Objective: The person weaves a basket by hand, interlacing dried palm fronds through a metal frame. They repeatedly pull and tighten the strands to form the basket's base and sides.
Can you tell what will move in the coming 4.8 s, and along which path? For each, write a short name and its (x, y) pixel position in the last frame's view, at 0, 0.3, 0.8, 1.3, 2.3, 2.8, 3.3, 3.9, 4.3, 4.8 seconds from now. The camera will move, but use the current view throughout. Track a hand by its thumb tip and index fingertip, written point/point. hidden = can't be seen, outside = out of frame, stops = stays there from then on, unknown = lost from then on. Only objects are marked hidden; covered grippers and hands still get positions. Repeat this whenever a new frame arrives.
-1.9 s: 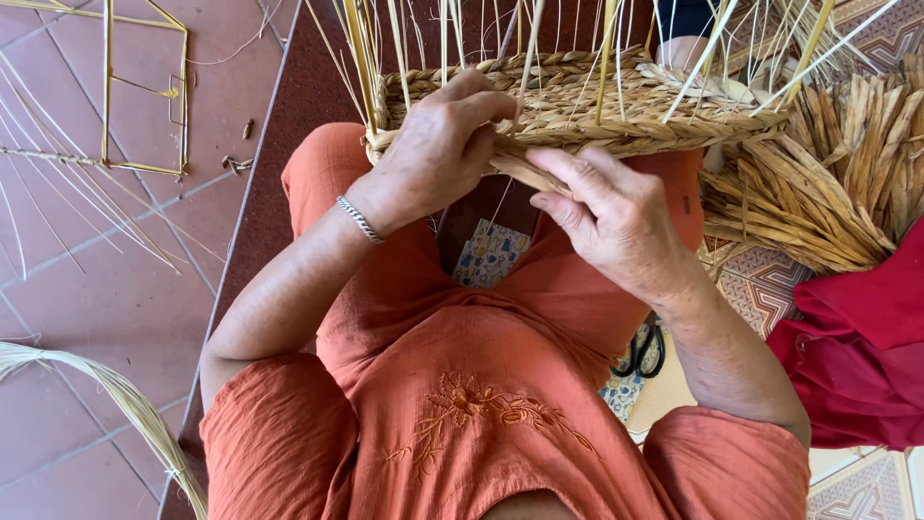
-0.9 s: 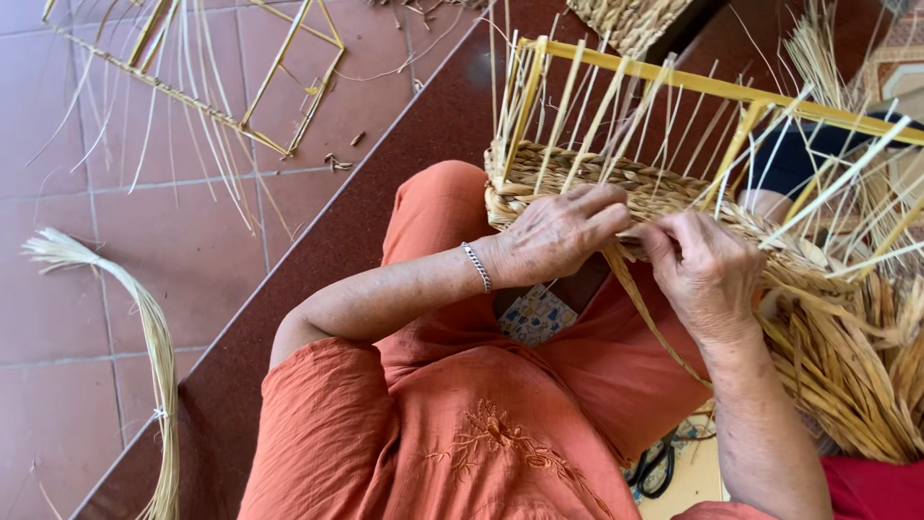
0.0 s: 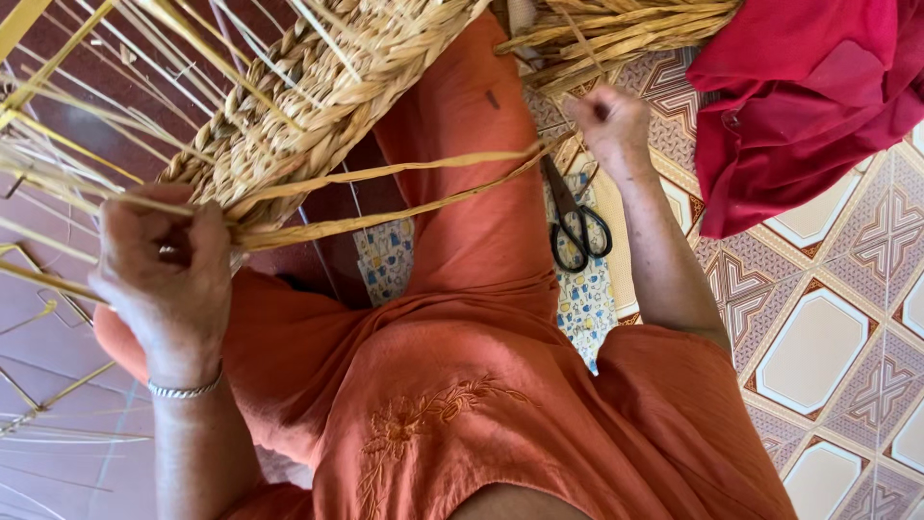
woven basket on metal frame: (310, 101) (314, 106) (288, 121) (267, 124) (276, 119) (266, 127) (281, 132) (294, 118) (309, 114) (305, 101)
dried palm strand: hidden (599, 32) (511, 1) (395, 138) hidden hidden hidden hidden hidden hidden
left hand: (205, 204)/(185, 204) (202, 215)/(188, 218) (237, 220)/(220, 216) (265, 253)/(247, 240) (248, 180)/(259, 151) (279, 193)/(263, 172) (275, 202)/(256, 199) (266, 197)/(257, 199) (247, 155)/(231, 162) (172, 180)/(162, 185)
right hand: (569, 99)/(575, 111) (542, 51)/(521, 35) (534, 14)/(525, 18) (276, 196)/(292, 183) (363, 202)/(359, 183) (274, 153)/(284, 137) (301, 127)/(319, 110) (295, 160)/(323, 130) (348, 158)/(379, 151) (545, 140)/(551, 152)

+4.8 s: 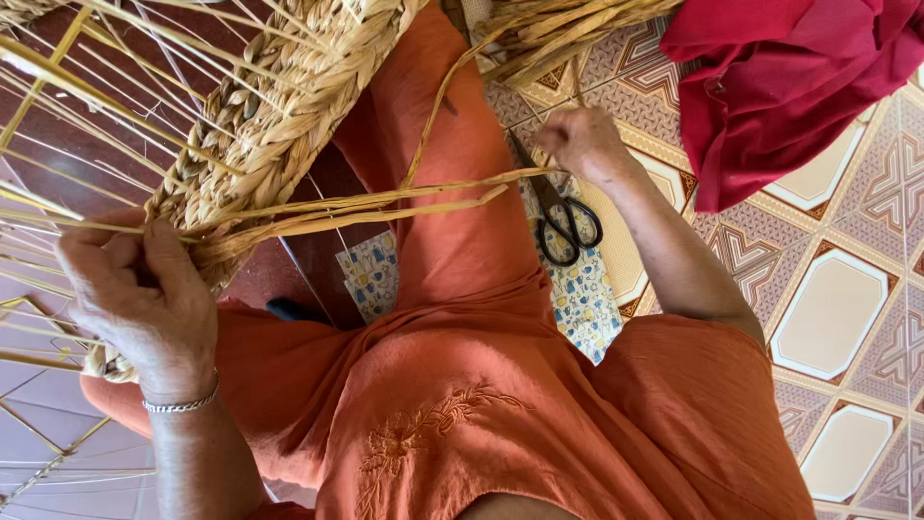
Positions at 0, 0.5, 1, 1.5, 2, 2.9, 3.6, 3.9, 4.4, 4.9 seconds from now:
woven basket on metal frame: (267, 130) (271, 122) (275, 116) (265, 112) (247, 133) (223, 144) (235, 145) (234, 136) (197, 152) (230, 151)
dried palm strand: hidden hidden hidden (598, 24) (571, 17) (354, 112) hidden hidden hidden hidden
left hand: (149, 221)/(138, 228) (186, 239)/(167, 231) (193, 232)/(177, 229) (194, 222)/(179, 224) (185, 231)/(172, 226) (239, 250)/(228, 247) (164, 163)/(142, 134) (229, 161)/(246, 167) (257, 234)/(218, 173) (231, 192)/(197, 175)
right hand: (533, 132)/(541, 144) (537, 49)/(540, 49) (549, 33)/(541, 35) (528, 53)/(520, 52) (507, 54)/(499, 44) (229, 190)/(238, 184) (317, 195)/(308, 181) (311, 191)/(296, 180) (234, 197)/(232, 173) (254, 138)/(264, 131)

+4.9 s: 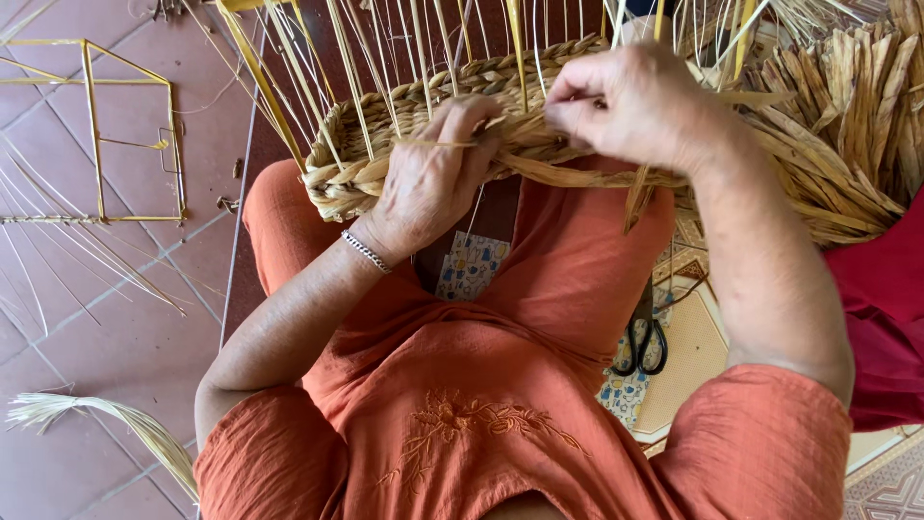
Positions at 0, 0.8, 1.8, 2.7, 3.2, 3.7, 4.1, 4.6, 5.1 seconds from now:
woven basket on metal frame: (520, 108) (516, 106) (516, 101) (510, 110) (504, 115) (506, 109) (516, 104) (472, 100) (475, 116)
left hand: (493, 136)/(487, 108) (486, 147)/(478, 136) (474, 112)/(479, 72) (504, 158)/(525, 135) (485, 81)/(471, 72) (501, 123)/(509, 96) (309, 125)/(284, 118) (259, 73)/(266, 105) (255, 106)/(264, 132)
right hand: (544, 112)/(549, 111) (525, 127)/(541, 103) (560, 188)/(600, 160) (902, 182)/(905, 159) (526, 73)/(518, 64) (526, 88)/(516, 71) (554, 57)/(530, 16) (554, 60)/(541, 47) (546, 79)/(534, 86)

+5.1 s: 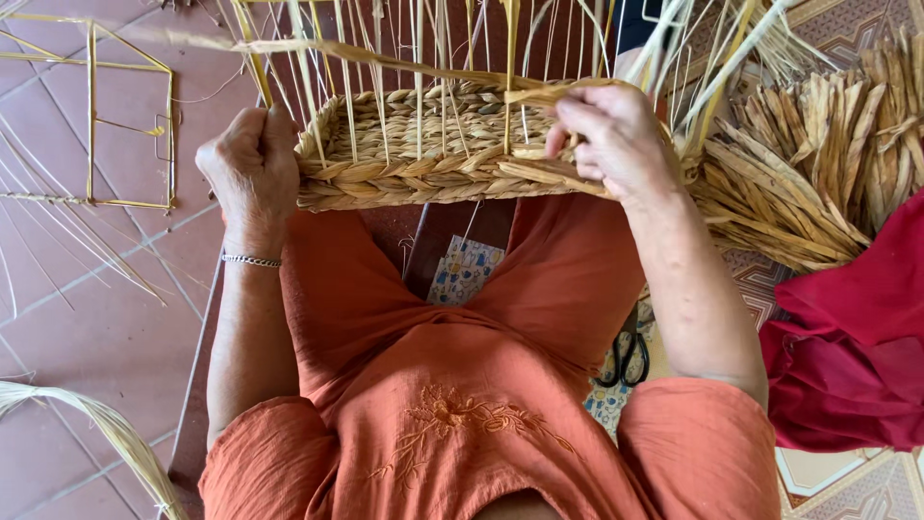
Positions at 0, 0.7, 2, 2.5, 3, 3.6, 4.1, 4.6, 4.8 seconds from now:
woven basket on metal frame: (488, 137) (496, 145) (490, 137) (495, 137) (493, 136) (545, 139) (537, 144) (539, 141) (526, 136)
dried palm strand: hidden hidden hidden hidden hidden hidden (753, 217) (787, 223) (775, 209)
left hand: (272, 110)/(278, 136) (531, 142)/(546, 121) (254, 85)/(262, 122) (261, 89)/(271, 122) (261, 91)/(268, 129) (433, 142)/(440, 131) (528, 194)/(563, 189) (519, 177)/(534, 164) (509, 166)/(518, 153)
right hand: (559, 109)/(546, 114) (563, 123)/(559, 139) (630, 176)/(625, 222) (690, 212)/(666, 227) (833, 231)/(807, 221) (828, 276)/(845, 278) (694, 193)/(693, 186) (742, 177)/(744, 177) (744, 191)/(746, 191)

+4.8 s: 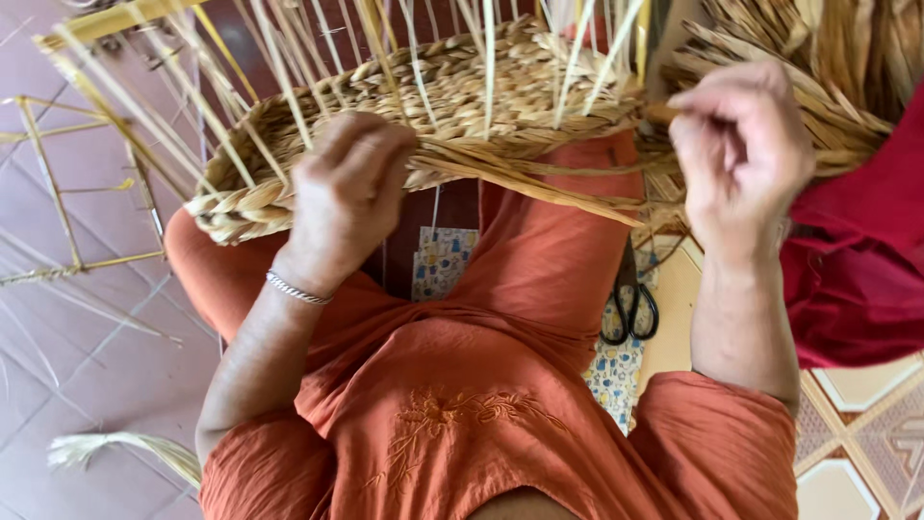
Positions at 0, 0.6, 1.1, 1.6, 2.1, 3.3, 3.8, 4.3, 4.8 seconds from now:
woven basket on metal frame: (419, 116) (407, 117) (408, 116) (407, 115) (405, 112) (400, 122) (404, 120) (416, 115) (415, 114)
dried palm strand: (722, 123) (577, 137) (578, 145) (577, 143) (579, 150) hidden hidden hidden hidden
left hand: (413, 151)/(413, 136) (431, 181)/(439, 149) (432, 177)/(440, 145) (428, 186)/(439, 160) (417, 186)/(419, 160) (462, 162)/(434, 94) (436, 147)/(430, 123) (442, 95)/(436, 80) (460, 93)/(460, 78)
right hand: (684, 110)/(684, 110) (494, 129)/(505, 124) (479, 133)/(488, 132) (480, 131)/(490, 132) (443, 145)/(452, 140) (464, 114)/(469, 107) (519, 122)/(544, 102) (553, 149)/(561, 141) (540, 189)/(572, 170)

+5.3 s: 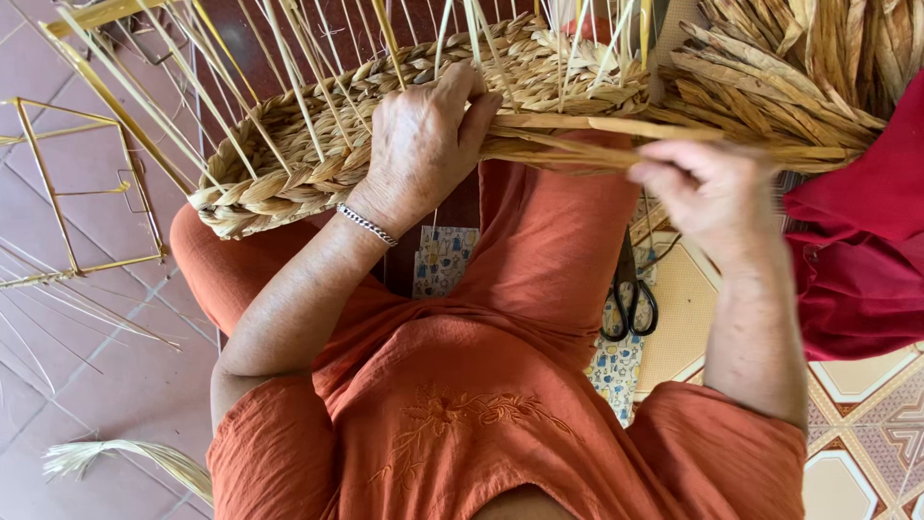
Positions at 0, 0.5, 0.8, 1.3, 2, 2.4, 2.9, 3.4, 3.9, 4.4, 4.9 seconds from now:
left hand: (490, 94)/(470, 104) (497, 123)/(463, 113) (497, 120)/(464, 112) (463, 128)/(484, 107) (474, 124)/(473, 99) (467, 108)/(455, 102) (472, 80)/(470, 61) (502, 155)/(522, 107) (505, 122)/(508, 94) (496, 97)/(485, 89) (480, 93)/(475, 87)
right hand: (644, 163)/(640, 160) (777, 125)/(785, 137) (539, 185)/(578, 146) (584, 157)/(591, 139) (558, 118)/(566, 94) (515, 108)/(546, 110) (528, 178)/(569, 150) (571, 160)/(586, 136) (595, 109)/(608, 90) (579, 123)/(600, 128) (703, 60)/(704, 63)

